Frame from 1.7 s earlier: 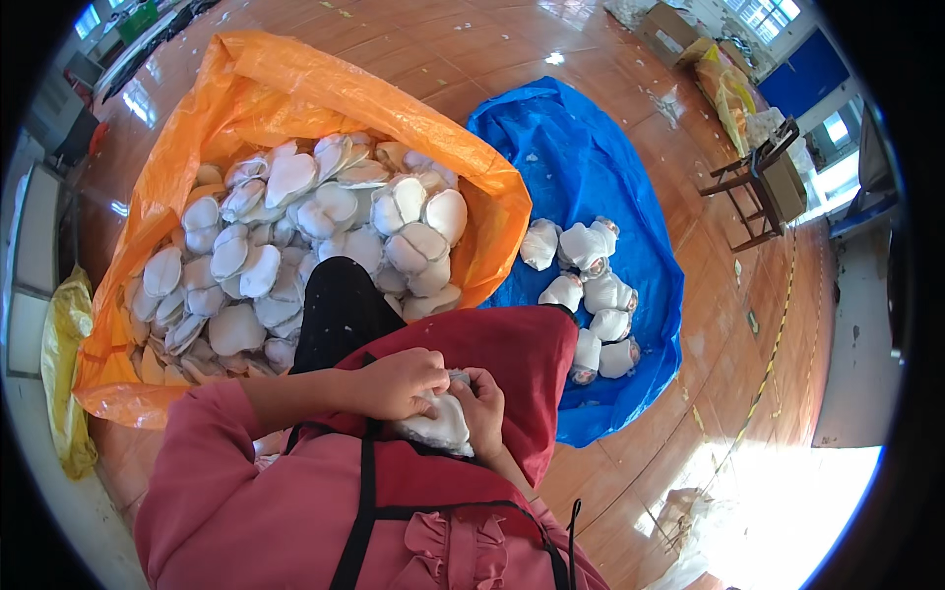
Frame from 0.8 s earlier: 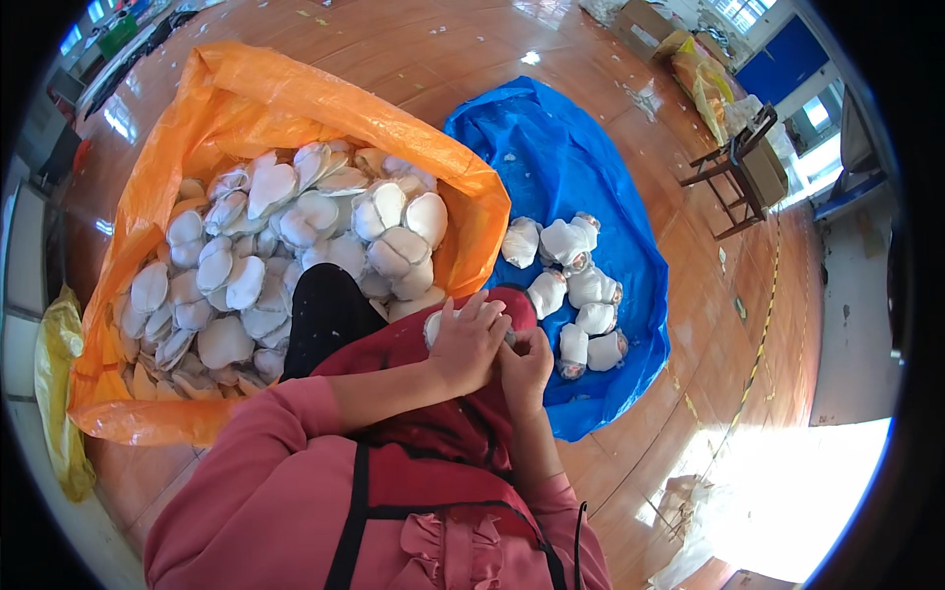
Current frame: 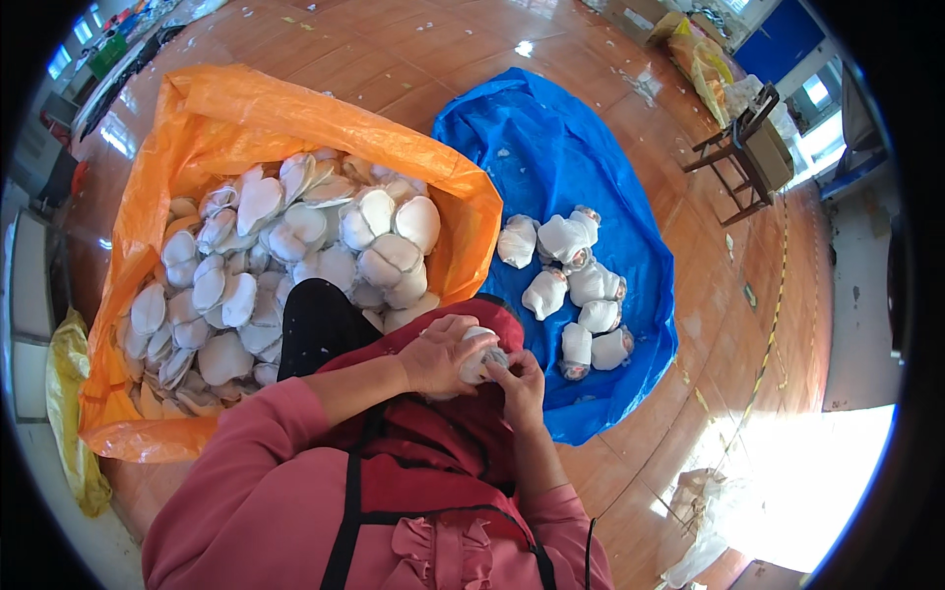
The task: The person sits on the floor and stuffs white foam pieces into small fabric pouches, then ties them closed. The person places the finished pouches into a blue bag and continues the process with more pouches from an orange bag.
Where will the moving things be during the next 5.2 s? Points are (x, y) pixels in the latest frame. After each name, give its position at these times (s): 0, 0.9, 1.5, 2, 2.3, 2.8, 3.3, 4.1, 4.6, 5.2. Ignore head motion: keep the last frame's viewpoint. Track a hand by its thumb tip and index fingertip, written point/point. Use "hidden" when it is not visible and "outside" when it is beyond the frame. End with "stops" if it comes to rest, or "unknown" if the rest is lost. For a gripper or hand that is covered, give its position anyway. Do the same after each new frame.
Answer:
white fabric pouch: (475, 358) (479, 354) (477, 355) (483, 354) (487, 354) (473, 378) (481, 383) (434, 396) (426, 390) (419, 397)
left hand: (475, 386)/(496, 337) (488, 343)/(485, 326) (483, 353)/(484, 329) (486, 346)/(491, 328) (490, 348)/(490, 328) (479, 389)/(490, 358) (492, 381)/(485, 362) (449, 388)/(456, 406) (416, 349)/(423, 355) (424, 368)/(424, 361)
right hand: (490, 363)/(502, 363) (503, 334)/(500, 344) (508, 347)/(498, 353) (519, 325)/(505, 329) (518, 327)/(509, 330) (510, 377)/(506, 339) (513, 361)/(516, 340) (460, 346)/(449, 355) (453, 342)/(437, 349) (443, 345)/(433, 353)

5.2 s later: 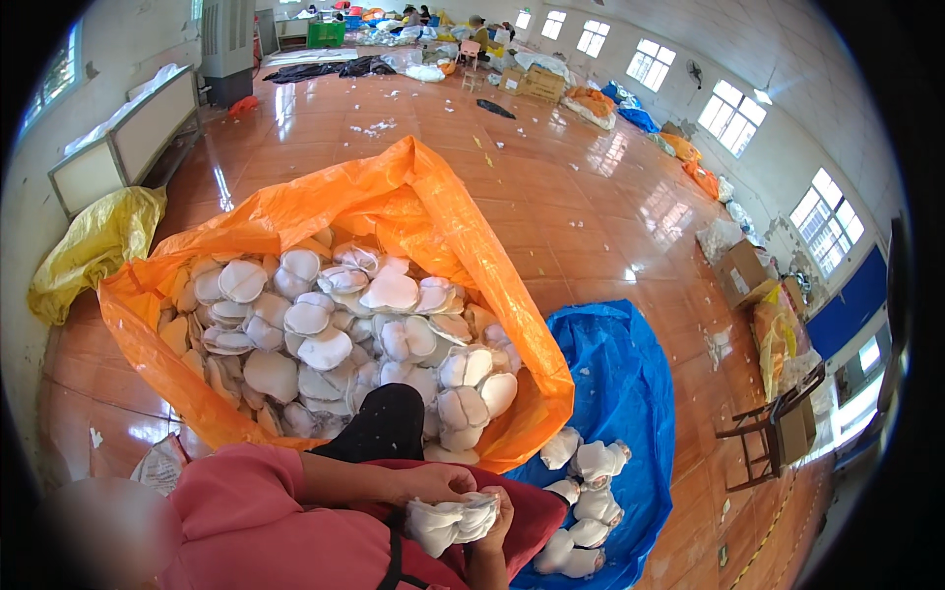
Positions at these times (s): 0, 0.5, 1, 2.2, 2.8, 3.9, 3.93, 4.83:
white fabric pouch: (452, 521) (451, 524) (448, 524) (418, 525) (418, 534) (417, 536) (417, 536) (414, 528)
left hand: (474, 504)/(473, 499) (466, 507)/(459, 499) (476, 506)/(470, 497) (457, 514)/(442, 502) (432, 528)/(428, 510) (413, 529)/(418, 513) (413, 528)/(419, 514) (429, 523)/(432, 507)
right hand: (496, 495)/(479, 497) (491, 498)/(475, 500) (489, 493)/(474, 502) (455, 494)/(448, 500) (443, 496)/(430, 509) (439, 502)/(424, 507) (439, 502)/(424, 507) (446, 495)/(437, 495)

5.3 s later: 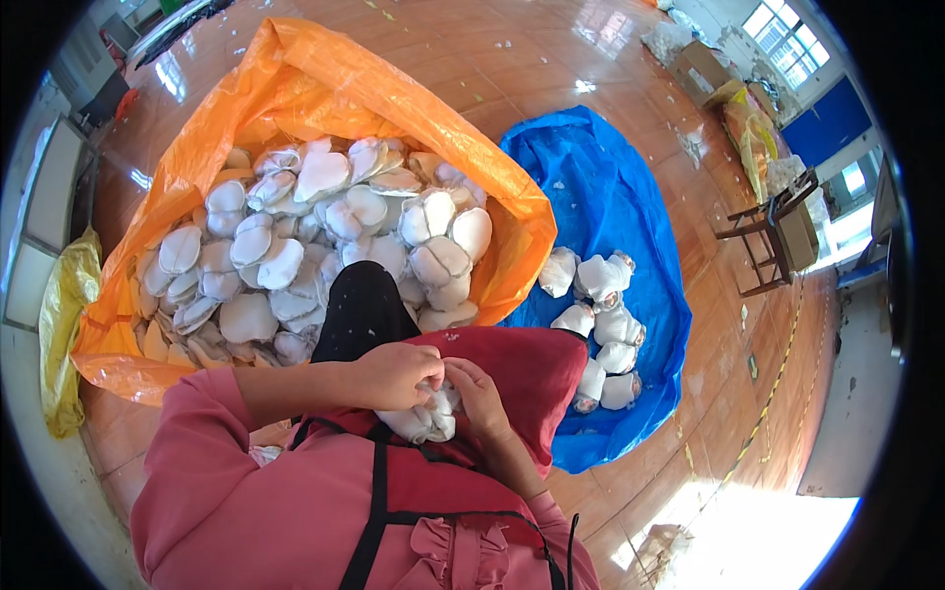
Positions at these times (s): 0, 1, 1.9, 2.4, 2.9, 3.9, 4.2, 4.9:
white fabric pouch: (427, 417) (411, 406) (406, 401) (422, 376) (451, 411) (460, 413) (465, 415) (468, 419)
left hand: (427, 403)/(432, 386) (448, 399)/(451, 381) (438, 408)/(448, 383) (439, 378)/(453, 355) (459, 381)/(460, 369) (453, 394)/(456, 385) (460, 398)/(460, 387) (463, 403)/(457, 392)
right hand: (451, 370)/(437, 370) (452, 370)/(443, 372) (453, 370)/(446, 374) (475, 343)/(462, 349) (472, 351)/(468, 361) (467, 349)/(465, 342) stops

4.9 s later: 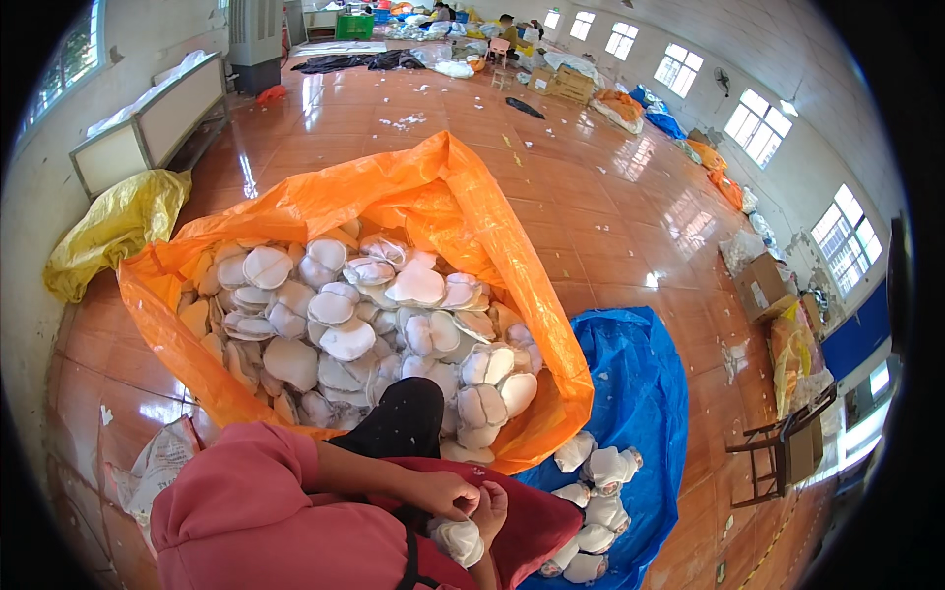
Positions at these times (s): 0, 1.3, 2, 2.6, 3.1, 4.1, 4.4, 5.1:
white fabric pouch: (458, 538) (435, 534) (449, 536) (461, 538) (448, 540) stops
left hand: (464, 524)/(461, 514) (449, 525)/(436, 509) (435, 531)/(421, 515) (470, 535)/(467, 511) (442, 539)/(432, 527) (446, 542)/(437, 530) (441, 539)/(426, 521) (457, 531)/(444, 522)
right hand: (481, 490)/(482, 484) (486, 487)/(476, 489) (507, 499)/(499, 500) (509, 489)/(505, 489) (489, 505)/(482, 506) (465, 527)/(467, 535) (463, 531)/(464, 540) (473, 530)/(469, 542)

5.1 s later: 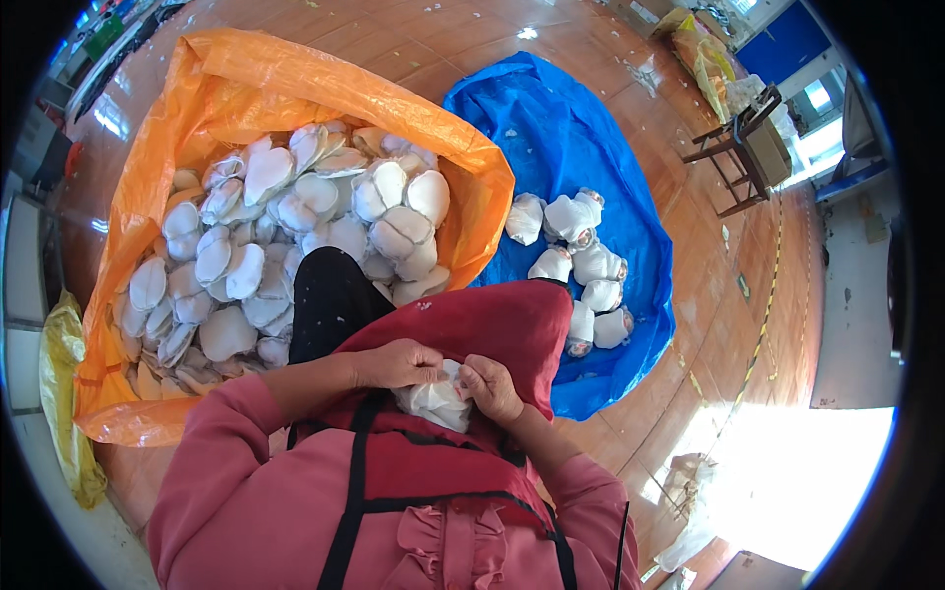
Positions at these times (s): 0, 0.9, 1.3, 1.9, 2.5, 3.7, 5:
white fabric pouch: (437, 398) (431, 412) (431, 414) (435, 420) (447, 394) (459, 409) (439, 391)
left hand: (445, 382)/(428, 380) (444, 394)/(422, 395) (442, 392)/(429, 402) (430, 418)/(404, 419) (439, 363)/(429, 357) (434, 418)/(422, 409) (422, 402)/(408, 396)
right hand: (460, 370)/(468, 384) (451, 367)/(459, 373) (447, 370)/(455, 386) (464, 384)/(457, 401) (469, 338)/(468, 342) (459, 363)/(454, 375) (446, 386)/(445, 363)

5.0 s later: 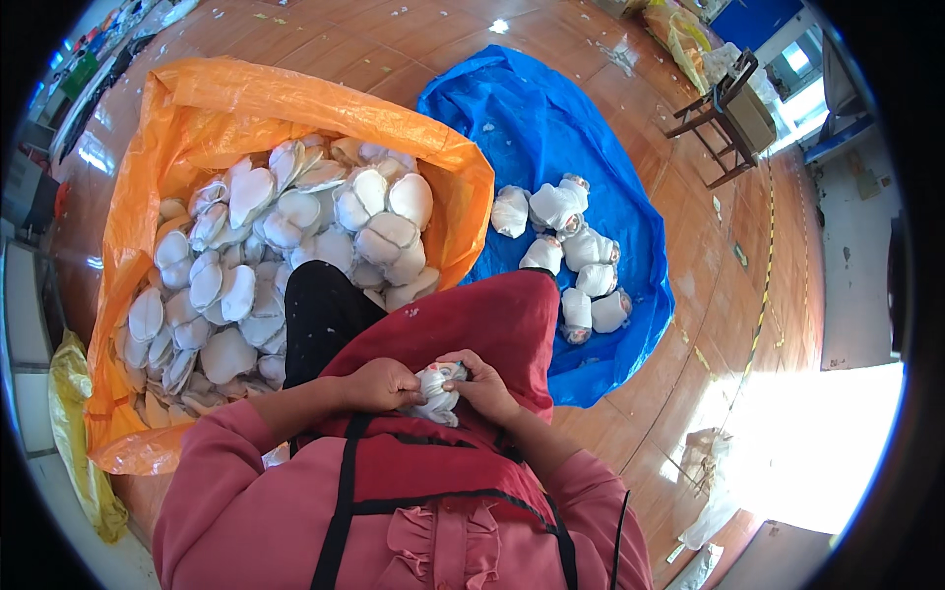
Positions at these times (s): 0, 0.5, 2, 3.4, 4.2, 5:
white fabric pouch: (436, 392) (473, 385) (421, 376) (426, 376) (420, 373) (421, 383)
left hand: (419, 404)/(405, 400) (467, 374)/(465, 354) (422, 360)/(416, 352) (409, 361)/(412, 347) (397, 360)/(401, 349) (415, 379)/(404, 369)
right hand: (442, 386)/(439, 363) (492, 365)/(489, 345) (424, 341)/(430, 342) (430, 339)/(426, 339) (413, 373)/(414, 340) (419, 349)/(417, 347)

